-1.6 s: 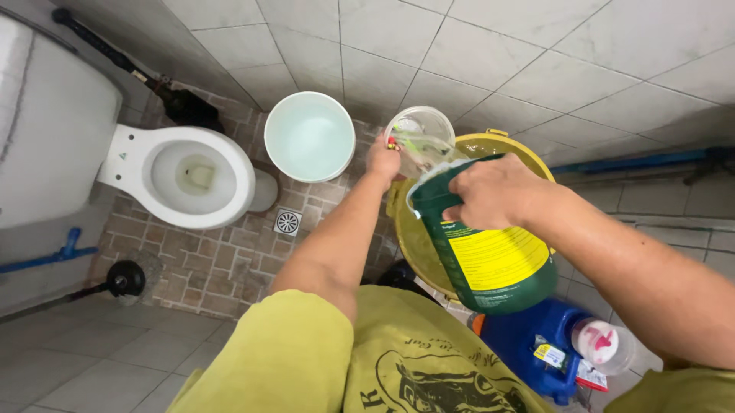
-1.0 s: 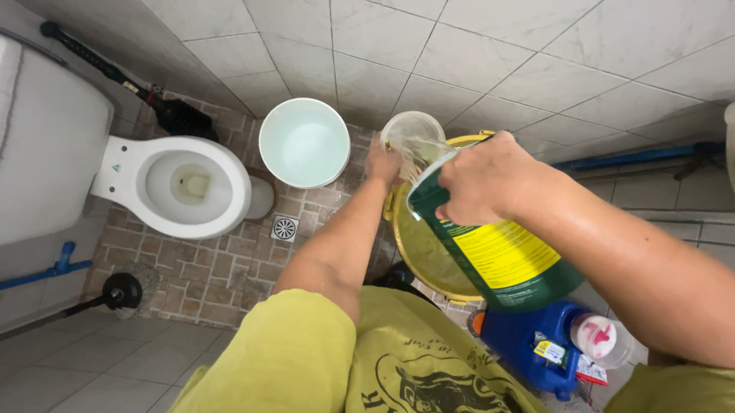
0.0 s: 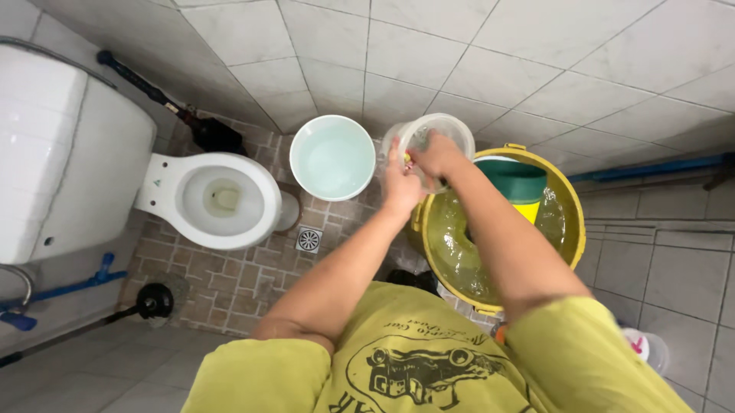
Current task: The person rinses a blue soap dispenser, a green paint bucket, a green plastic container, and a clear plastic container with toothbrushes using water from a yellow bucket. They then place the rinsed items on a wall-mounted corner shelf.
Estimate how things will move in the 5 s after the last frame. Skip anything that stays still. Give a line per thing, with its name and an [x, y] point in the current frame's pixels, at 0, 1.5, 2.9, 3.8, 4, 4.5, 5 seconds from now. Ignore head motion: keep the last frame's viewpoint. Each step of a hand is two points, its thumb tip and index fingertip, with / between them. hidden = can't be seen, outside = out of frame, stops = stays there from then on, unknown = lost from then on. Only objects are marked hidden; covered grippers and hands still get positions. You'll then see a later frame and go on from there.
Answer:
clear plastic container: [430, 149] [450, 145] [469, 144] [433, 143] [456, 147] [438, 148] [452, 141]
bunch of toothbrushes: [409, 159] [437, 174] [454, 156] [430, 174] [432, 163] [425, 172] [430, 160]
left hand: [411, 172]/[395, 136] [428, 166]/[415, 127] [441, 154]/[436, 119] [444, 155]/[438, 144] [456, 141]/[450, 151] [438, 170]/[431, 153] [450, 145]/[449, 149]
right hand: [413, 152]/[431, 142] [413, 147]/[421, 131] [474, 167]/[464, 156] [456, 176]/[449, 163] [463, 176]/[451, 163] [456, 177]/[450, 158] [462, 172]/[453, 158]

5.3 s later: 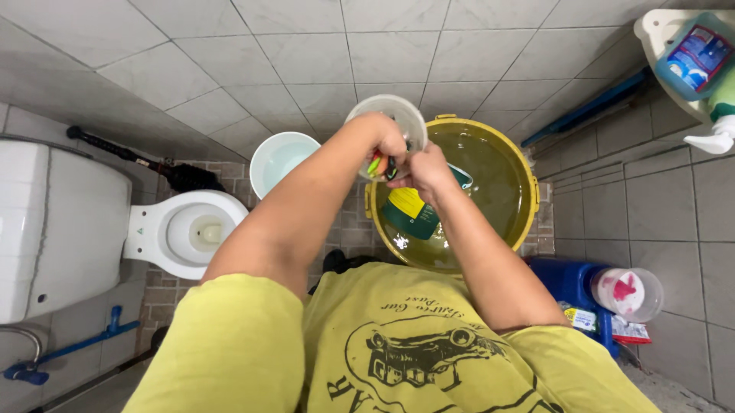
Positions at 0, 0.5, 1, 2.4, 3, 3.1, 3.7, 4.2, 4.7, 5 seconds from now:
clear plastic container: [387, 133] [366, 151] [363, 147] [396, 125] [419, 134] [418, 133] [407, 137] [390, 163] [411, 128] [401, 168]
bunch of toothbrushes: [381, 164] [338, 154] [338, 161] [356, 152] [372, 147] [370, 146] [361, 151] [345, 174] [341, 188] [350, 156]
left hand: [393, 167]/[387, 169] [381, 146]/[379, 134] [387, 151]/[386, 144] [374, 135]/[351, 122] [379, 137]/[363, 122] [378, 137]/[362, 121] [368, 139]/[353, 127] [361, 141]/[354, 161] [354, 163]/[349, 167] [367, 157]/[353, 124]
right hand: [404, 156]/[397, 144] [393, 165]/[387, 131] [387, 160]/[382, 139] [418, 144]/[413, 129] [390, 158]/[387, 145] [393, 151]/[395, 136] [377, 162]/[383, 157] [382, 163]/[396, 160] [401, 81]/[423, 92] [386, 154]/[399, 148]

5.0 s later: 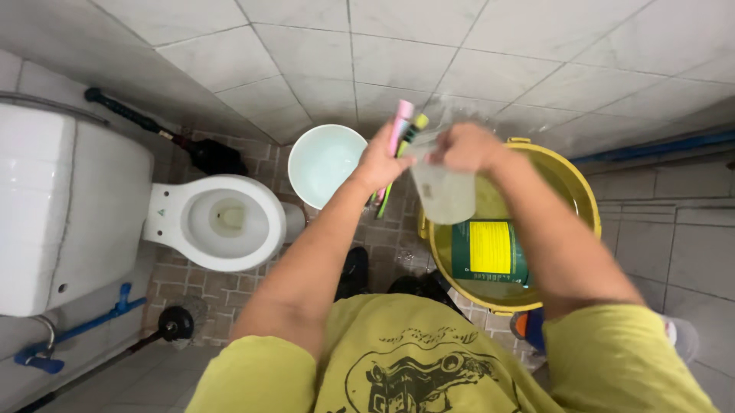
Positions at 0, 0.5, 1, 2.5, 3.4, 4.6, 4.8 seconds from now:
green paint bucket with yellow label: [491, 250] [491, 250] [502, 231] [547, 181] [544, 212] stops
clear plastic container: [444, 174] [392, 185] [411, 154] [408, 143] [415, 137] [485, 112] [476, 110]
bunch of toothbrushes: [393, 155] [395, 177] [392, 180] [385, 171] [366, 143] [383, 98] [403, 99]
left hand: [411, 158]/[400, 121] [405, 184]/[403, 168] [396, 185]/[403, 173] [395, 170]/[402, 161] [378, 142]/[366, 136] [405, 75]/[389, 80] [432, 90]/[418, 94]
right hand: [432, 158]/[444, 152] [512, 203]/[557, 210] [513, 218]/[519, 215] [496, 205]/[494, 198] [441, 149]/[436, 141] [454, 127]/[434, 124] [449, 124]/[430, 116]

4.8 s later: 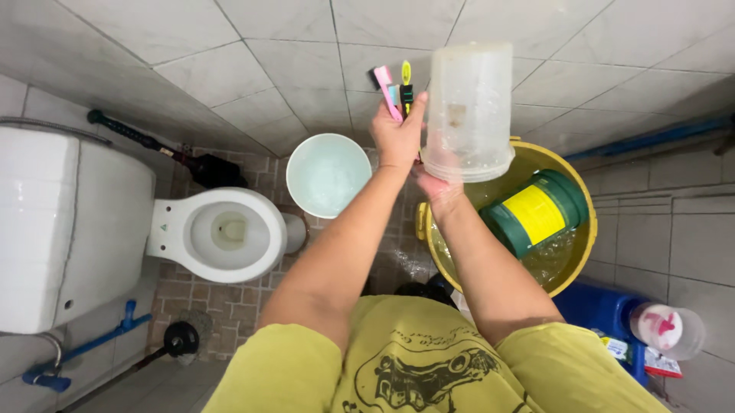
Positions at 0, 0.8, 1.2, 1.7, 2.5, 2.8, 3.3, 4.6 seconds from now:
clear plastic container: [469, 112] [509, 116] [477, 123] [472, 141] [592, 182] [621, 205] [679, 232] outside
bunch of toothbrushes: [397, 103] [400, 100] [413, 91] [535, 101] [588, 175] [610, 195] [687, 247] [727, 199]
left hand: [425, 93]/[411, 98] [431, 104]/[416, 97] [425, 105]/[408, 89] [541, 112]/[541, 90] [581, 183]/[573, 151] [593, 209]/[586, 172] [644, 260]/[705, 216] [728, 233]/[721, 200]
right hand: [444, 127]/[425, 122] [484, 141]/[470, 134] [479, 159]/[480, 147] [502, 164]/[524, 131] [614, 206]/[636, 179] [657, 236]/[690, 210] [660, 226]/[656, 211] [714, 222]/[712, 209]

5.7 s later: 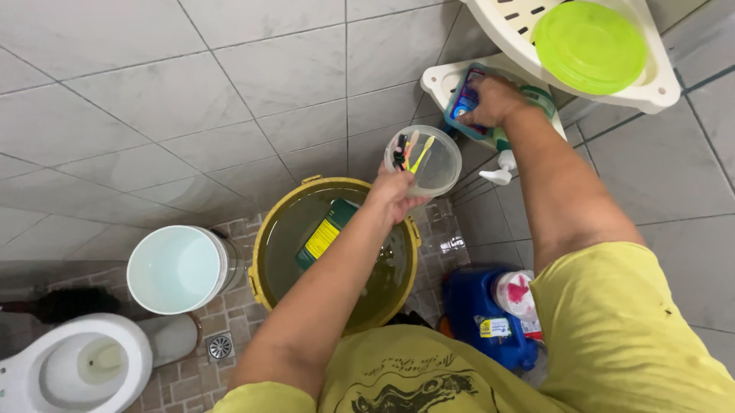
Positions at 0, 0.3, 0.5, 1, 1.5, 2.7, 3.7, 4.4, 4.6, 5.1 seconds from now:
clear plastic container: [423, 162] [423, 162] [424, 158] [432, 159] [428, 166] [412, 167] [431, 189] [448, 179] [450, 172] [458, 170]
red and blue toothpaste sachet: [467, 96] [467, 95] [469, 94] [476, 88] [530, 127] [411, 181] [431, 207] hidden hidden hidden
round lime green lid: [589, 47] [589, 47] [589, 47] [589, 47] [589, 47] [595, 27] [452, 158] [446, 170] [452, 163] [457, 162]
left hand: [415, 180]/[404, 154] [417, 180]/[406, 154] [417, 177]/[409, 152] [423, 178]/[414, 153] [417, 183]/[409, 160] [396, 186]/[391, 157] [417, 193]/[412, 148] [432, 175]/[426, 143] [437, 167]/[427, 134] [435, 162]/[424, 134]
right hand: [461, 123]/[470, 87] [464, 117]/[467, 103] [466, 121]/[473, 111] [466, 113]/[472, 104] [559, 117]/[559, 116] [565, 60]/[641, 22] [429, 199]/[468, 135] [438, 181]/[471, 142] [458, 165]/[487, 138] [493, 157]/[492, 156]

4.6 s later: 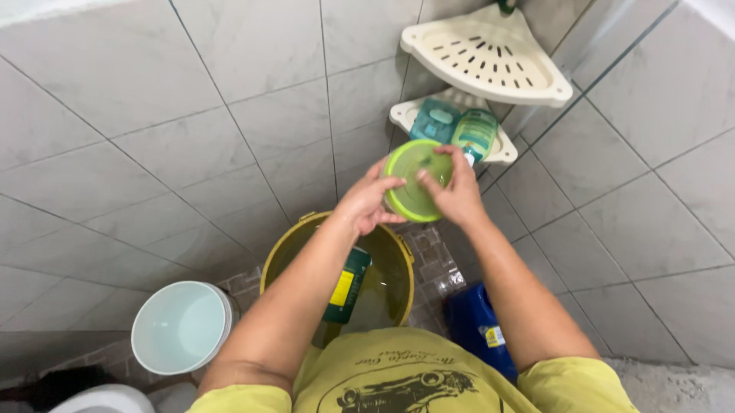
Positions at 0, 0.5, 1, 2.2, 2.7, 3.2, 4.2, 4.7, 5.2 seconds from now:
clear plastic container: [418, 184] [424, 181] [424, 190] outside outside hidden hidden hidden hidden
blue soap dish: [434, 122] [434, 122] [434, 122] [434, 122] [434, 122] [434, 122] [418, 113] [379, 146] [372, 152]
green pump soap bottle: [473, 135] [473, 135] [473, 135] [473, 135] [473, 135] [473, 135] [515, 115] [447, 106] [426, 96]
left hand: [404, 180]/[392, 158] [403, 177]/[390, 158] [402, 192]/[390, 171] outside outside [428, 79]/[420, 68] [403, 135]/[400, 132] [362, 170]/[356, 164] [355, 177]/[349, 171]
right hand: [422, 176]/[442, 151] [450, 164]/[450, 165] [447, 174]/[459, 175] unknown

